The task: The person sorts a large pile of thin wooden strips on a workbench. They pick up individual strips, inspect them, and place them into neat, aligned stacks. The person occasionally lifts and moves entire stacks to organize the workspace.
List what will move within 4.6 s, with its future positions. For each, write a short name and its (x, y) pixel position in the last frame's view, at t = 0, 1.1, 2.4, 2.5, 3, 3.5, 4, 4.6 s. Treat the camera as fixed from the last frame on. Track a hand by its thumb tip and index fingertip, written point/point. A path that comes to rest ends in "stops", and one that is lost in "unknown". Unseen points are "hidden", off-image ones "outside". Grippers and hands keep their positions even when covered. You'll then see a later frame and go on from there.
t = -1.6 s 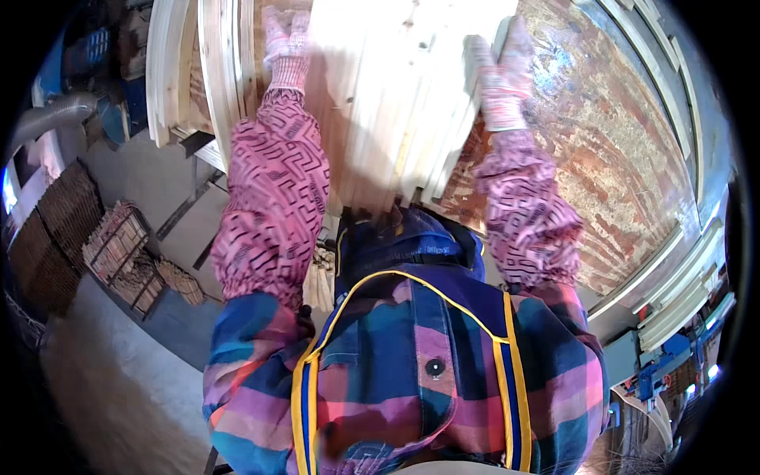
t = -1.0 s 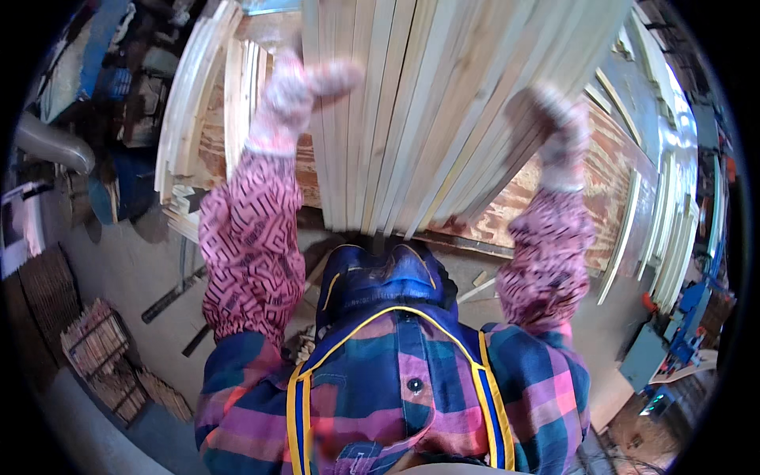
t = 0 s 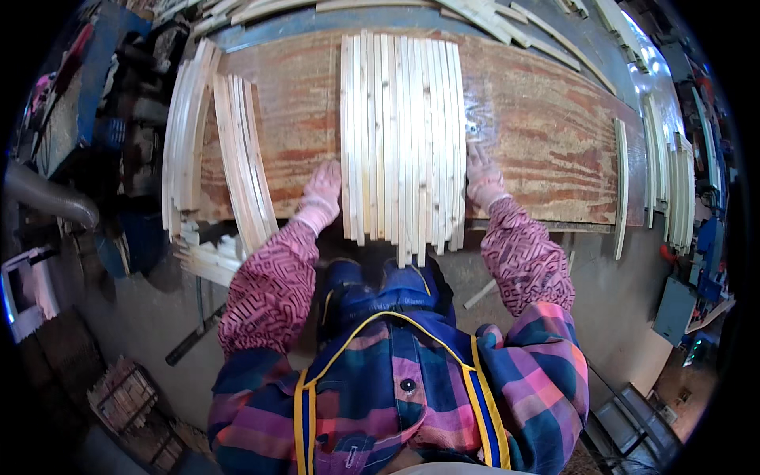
stack of pale wooden strips: (403, 140) (520, 156) (536, 110) stops
pale wooden strip: hidden hidden outside outside (366, 6) (176, 238) (210, 290) hidden
left hand: (330, 192)/(334, 166) (506, 167)/(474, 118) (459, 129)/(448, 105) (432, 106)/(417, 89) (383, 30)/outside (206, 292)/(192, 298) (234, 299)/(232, 304) (217, 288)/(211, 296)
right hand: (468, 166)/(464, 146) (551, 184)/(571, 179) (478, 41)/(487, 26) (462, 28)/(474, 20) (438, 111)/(444, 69) (344, 125)/(342, 99) (352, 141)/(340, 116) (330, 162)/(321, 141)

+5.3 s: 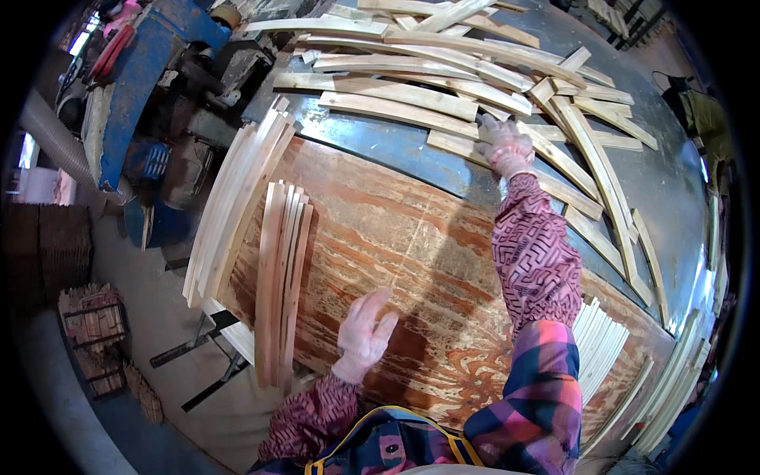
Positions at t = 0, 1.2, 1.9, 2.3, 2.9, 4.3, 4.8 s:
pale wooden strip: (378, 88) (377, 255) (345, 269) stops
pale wooden strip: (499, 164) (499, 164) (475, 254) (394, 253) (351, 267) stops
pale wooden strip: (606, 252) (606, 252) (612, 260) (516, 299) (481, 295) (363, 254) (363, 254)
long pale wooden strip: hidden hidden hidden hidden hidden (387, 240) (368, 247)
pale wooden strip: hidden hidden hidden hidden hidden (561, 285) (373, 279)
left hand: (396, 315)/(383, 291) (392, 319)/(378, 300) (444, 273)/(469, 276) (393, 318)/(382, 294) (456, 338)/(464, 333) (368, 359)/(356, 332) (373, 355)/(344, 326)
right hand: (481, 148)/(486, 118) (427, 315)/(427, 290) (577, 228)/(582, 222) (446, 366)/(442, 356) (507, 316)/(516, 290) (540, 360)/(527, 339) (416, 247)/(411, 241)

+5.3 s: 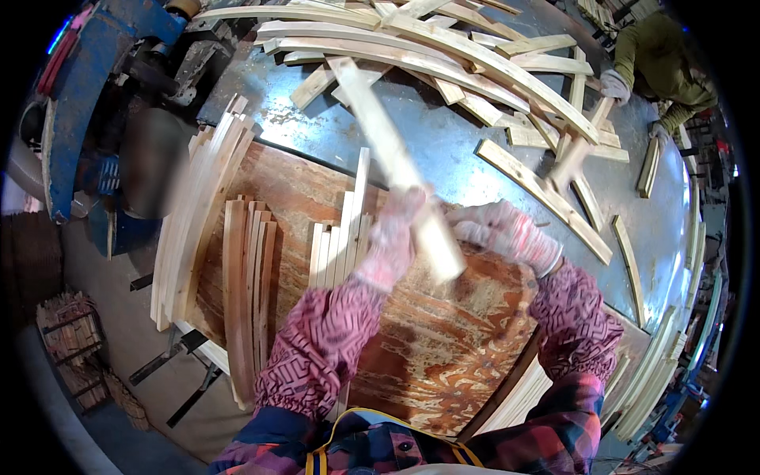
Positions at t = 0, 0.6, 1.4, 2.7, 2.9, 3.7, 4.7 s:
pale wooden strip: (394, 164) (351, 308) hidden hidden hidden hidden hidden
curved wooden strip: (398, 59) (401, 70) (393, 261) hidden hidden hidden hidden
yellowish wooden strip: hidden hidden hidden (383, 172) (361, 199) (374, 298) hidden
curved wooden strip: hidden hidden hidden (451, 141) (468, 129) (379, 322) hidden
long curved wooden strip: hidden hidden hidden (492, 120) (492, 120) (492, 120) (483, 237)
knotty wooden strip: hidden hidden hidden (483, 211) (521, 253) (521, 253) (491, 323)
left hand: (405, 194)/(412, 175) (311, 368)/(295, 345) (395, 346)/(381, 315) (397, 195)/(414, 190) (375, 256)/(378, 233) (311, 365)/(296, 336) (466, 302)/(461, 274)
right hand: (464, 215)/(460, 187) (440, 98)/(427, 77) (474, 108)/(490, 78) (472, 170)/(456, 188) (453, 116)/(443, 127) (379, 340)/(389, 325) (486, 316)/(457, 307)

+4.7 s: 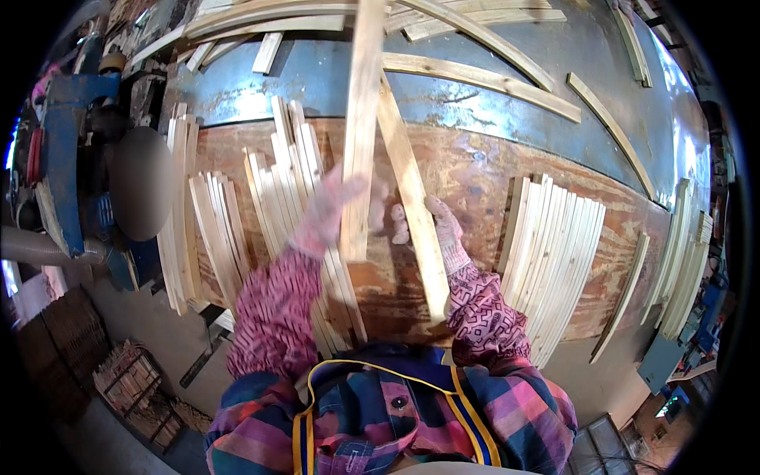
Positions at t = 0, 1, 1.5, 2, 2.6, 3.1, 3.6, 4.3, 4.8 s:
long curved wooden strip: (362, 119) (325, 184) hidden hidden hidden hidden hidden hidden hidden
knotty wooden strip: (412, 196) (389, 178) (235, 205) (266, 231) hidden hidden hidden hidden hidden
long pale wooden strip: hidden hidden (309, 13) (423, 157) (402, 191) (349, 221) (266, 225) hidden hidden
tan wooden strip: hidden hidden (275, 27) (433, 222) (413, 233) (396, 222) hidden hidden hidden
thin pale wooden strip: hidden hidden (252, 55) (252, 55) (252, 55) (252, 55) (252, 55) (309, 177) (273, 200)
left hand: (368, 181)/(374, 163) (332, 218)/(356, 208) (267, 277)/(244, 258) (283, 257)/(277, 231) (381, 242)/(356, 213) (344, 252)/(356, 223) (285, 296)/(267, 274) (322, 201)/(324, 180) (288, 274)/(270, 252)
right hand: (431, 198)/(401, 200) (437, 123)/(429, 113) (357, 30)/(349, 6) (428, 229)/(435, 215) (398, 279)/(416, 247) (393, 274)/(404, 247) (338, 83)/(341, 60) (352, 261)/(352, 251) (437, 219)/(434, 213)

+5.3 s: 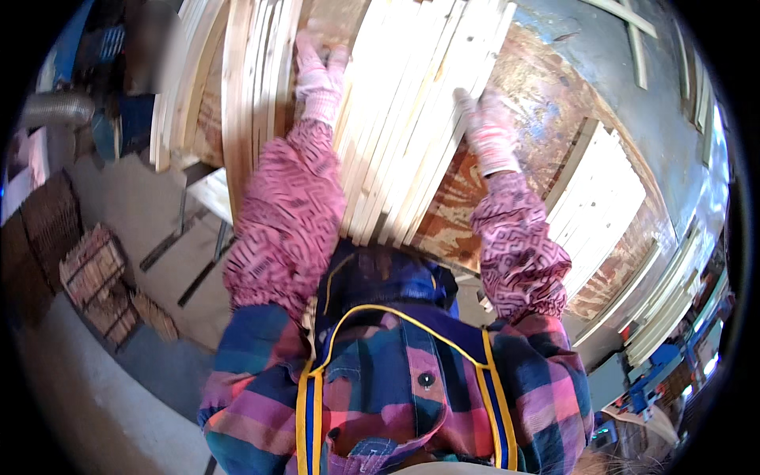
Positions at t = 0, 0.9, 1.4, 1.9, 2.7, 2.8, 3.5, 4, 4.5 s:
stack of uneven wooden strips: (404, 107) (613, 78) (428, 175) (418, 167) (433, 156) (438, 155) (422, 178) (417, 161) (417, 161)
small bunch of wooden strips: hidden hidden hidden (369, 159) (345, 156) (347, 152) (328, 180) (315, 128) (298, 128)
reddish wooden strip: hidden hidden hidden hidden hidden hidden (355, 142) (227, 113) (227, 133)

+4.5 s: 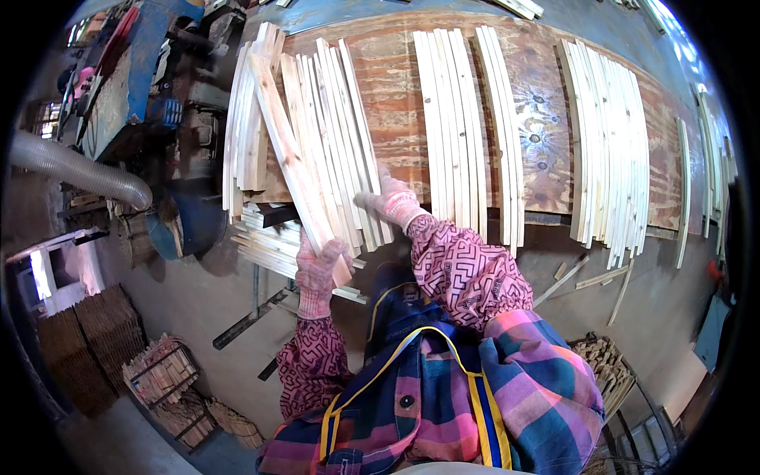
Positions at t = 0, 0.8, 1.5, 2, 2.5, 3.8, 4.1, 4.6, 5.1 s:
stack of pale wooden strips: (608, 142) (608, 142) (608, 142) (602, 147) (629, 142) (671, 63) (669, 58) (672, 54) (686, 66)
stack of uneven wooden strips: (457, 131) (456, 143) (609, 148) (602, 136) (628, 132) (671, 52) (671, 49) (671, 45) (684, 65)
reddish wooden strip: (294, 166) (299, 150) (299, 150) hidden hidden hidden hidden hidden hidden
left hand: (337, 240)/(325, 225) (449, 222)/(423, 187) (596, 233)/(573, 181) (573, 180)/(544, 156) (605, 155)/(584, 144) unknown
right hand: (363, 196)/(378, 170) (503, 182)/(525, 164) (622, 205)/(638, 177) (622, 199)/(631, 190) (652, 188)/(645, 180) unknown

